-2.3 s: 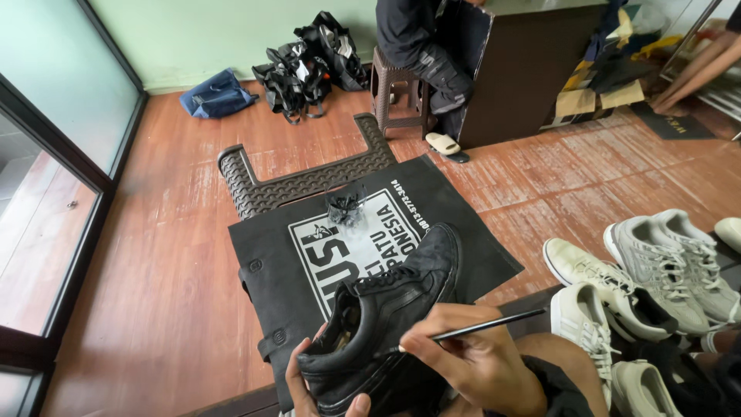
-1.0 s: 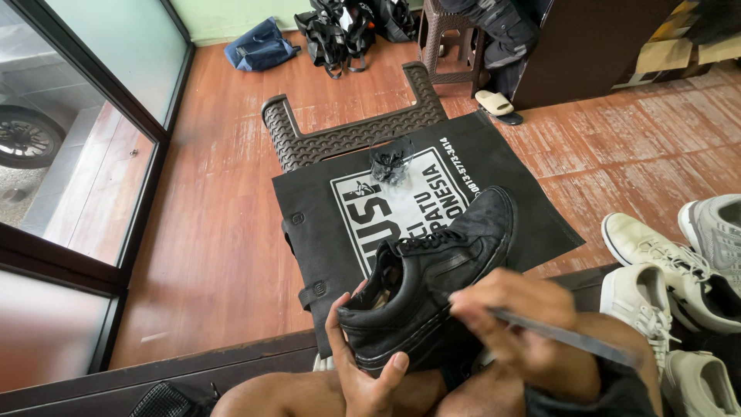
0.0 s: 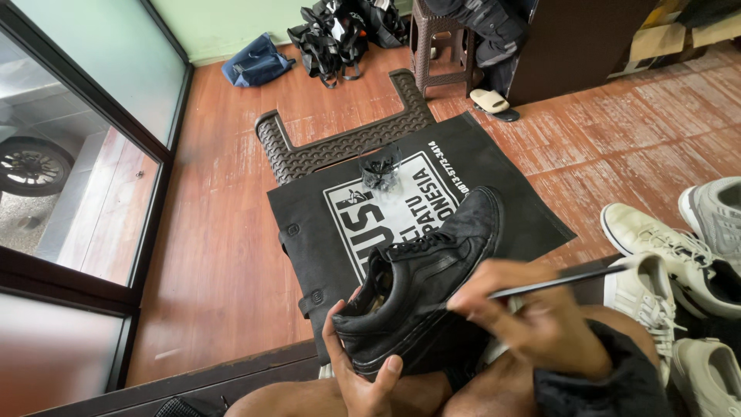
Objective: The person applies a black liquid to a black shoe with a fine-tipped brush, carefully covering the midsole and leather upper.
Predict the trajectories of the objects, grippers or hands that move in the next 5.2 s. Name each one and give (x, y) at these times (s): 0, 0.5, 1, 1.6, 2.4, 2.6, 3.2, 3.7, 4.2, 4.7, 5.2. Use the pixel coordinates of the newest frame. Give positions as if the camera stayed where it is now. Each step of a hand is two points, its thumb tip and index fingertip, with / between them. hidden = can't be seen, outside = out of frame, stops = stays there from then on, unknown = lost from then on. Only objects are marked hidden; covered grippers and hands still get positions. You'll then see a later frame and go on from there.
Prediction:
black leather sneaker: (419, 284) (419, 285) (411, 293) (401, 298) (414, 287) (413, 292) (413, 285) (416, 279) (412, 279) (413, 281) (413, 285)
thin black paintbrush: (521, 290) (543, 243) (410, 128) (380, 173) (463, 154) (481, 178) (539, 257) (540, 258) (620, 216) (584, 216) (546, 215)
right hand: (463, 303)/(455, 309) (483, 238)/(478, 238) (384, 139)/(385, 142) (353, 187)/(366, 182) (410, 173)/(421, 194) (713, 128)/(693, 60) (478, 282)/(471, 282) (471, 271)/(473, 283) (633, 236)/(616, 240) unknown

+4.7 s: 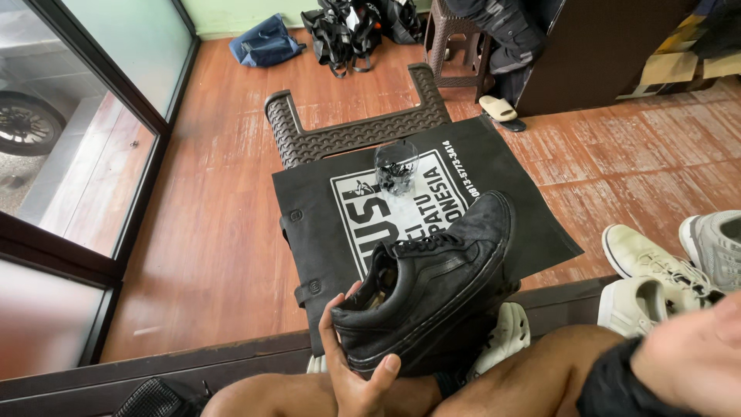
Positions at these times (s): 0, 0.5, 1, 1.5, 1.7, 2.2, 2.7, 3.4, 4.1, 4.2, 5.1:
black leather sneaker: (423, 281) (423, 286) (427, 282) (426, 283) (429, 285) (428, 284) (427, 285) (426, 284) (418, 285) (416, 292) (404, 304)
thin black paintbrush: (607, 233) (569, 228) outside (546, 288) (574, 268) (556, 285) (567, 288) (594, 251) (567, 192) (503, 166) (399, 137)

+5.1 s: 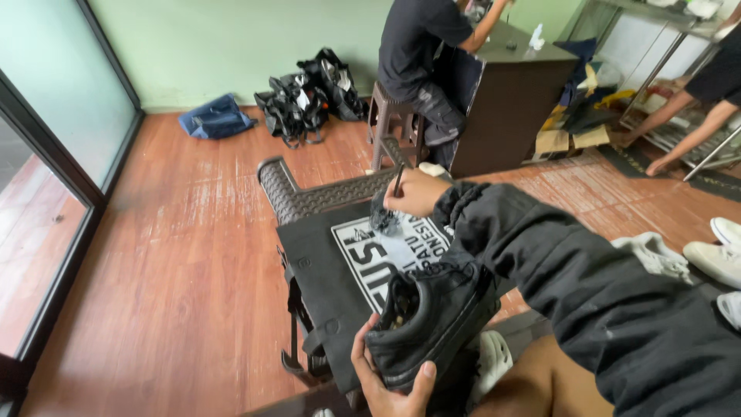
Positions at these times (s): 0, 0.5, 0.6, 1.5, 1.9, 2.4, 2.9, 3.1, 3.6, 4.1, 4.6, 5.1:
black leather sneaker: (431, 317) (429, 317) (430, 318) (432, 314) (438, 309) (444, 302) (443, 301) (444, 301) (444, 299) (444, 296) (450, 298) (448, 301)
thin black paintbrush: (396, 188) (395, 195) (395, 196) (398, 182) (489, 158) (553, 271) (522, 280) (559, 252) (556, 274) (545, 286) (582, 234) (572, 229)
left hand: (430, 362)/(370, 322) (433, 360)/(371, 320) (432, 362)/(371, 321) (433, 363)/(373, 321) (436, 365)/(374, 322) (436, 367)/(374, 324) (435, 365)/(374, 322) (435, 364)/(375, 321) (437, 363)/(373, 320) (440, 362)/(376, 321) stops
right hand: (385, 201)/(388, 211) (385, 203)/(387, 212) (383, 203)/(386, 213) (378, 198)/(381, 206) (448, 197)/(453, 213) (505, 284)/(500, 300) (481, 297)/(477, 304) (504, 265)/(500, 274) (504, 282)/(498, 293) (492, 299)/(491, 305) (526, 248)/(520, 255) (529, 239)/(521, 252)

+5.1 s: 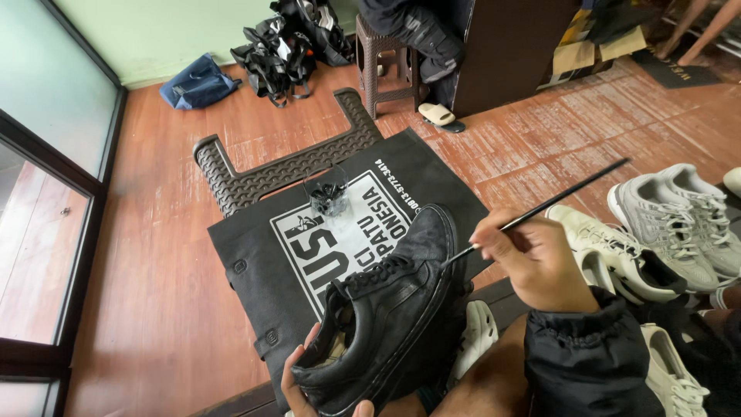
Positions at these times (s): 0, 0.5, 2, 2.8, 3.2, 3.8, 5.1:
black leather sneaker: (384, 310) (383, 309) (381, 308) (378, 308) (386, 298) (383, 307) (370, 323)
thin black paintbrush: (536, 212) (519, 229) outside (465, 337) (452, 364) (429, 411) (495, 304)
left hand: (367, 396)/(302, 346) (363, 392)/(297, 351) (363, 410)/(302, 344) (363, 404)/(303, 343) (328, 374)/(309, 347) (365, 395)/(302, 346) (356, 407)/(303, 346)
right hand: (478, 230)/(474, 242) (468, 252)/(462, 268) outside (388, 350)/(388, 346) outside/(353, 412) (382, 412)/(379, 398) (422, 302)/(413, 291)

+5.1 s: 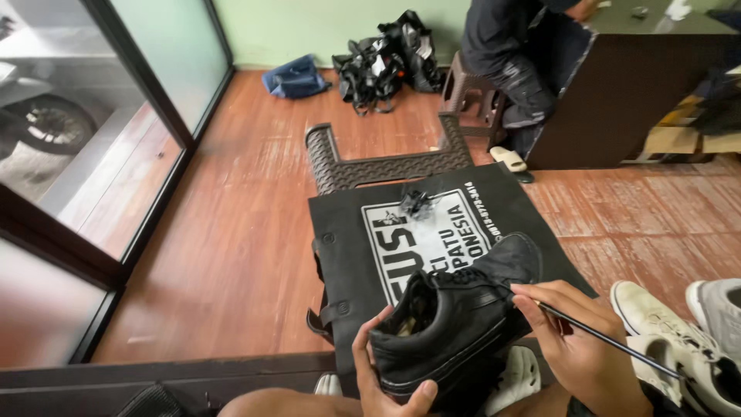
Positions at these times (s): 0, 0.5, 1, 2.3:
thin black paintbrush: (591, 331) (588, 357) (550, 357) (563, 338)
left hand: (433, 381)/(383, 318) (433, 381)/(381, 317) (431, 381)/(378, 318) (421, 369)/(372, 321)
right hand: (514, 309)/(506, 299) (501, 337)/(490, 324) (481, 356)/(467, 343) (498, 325)/(483, 321)

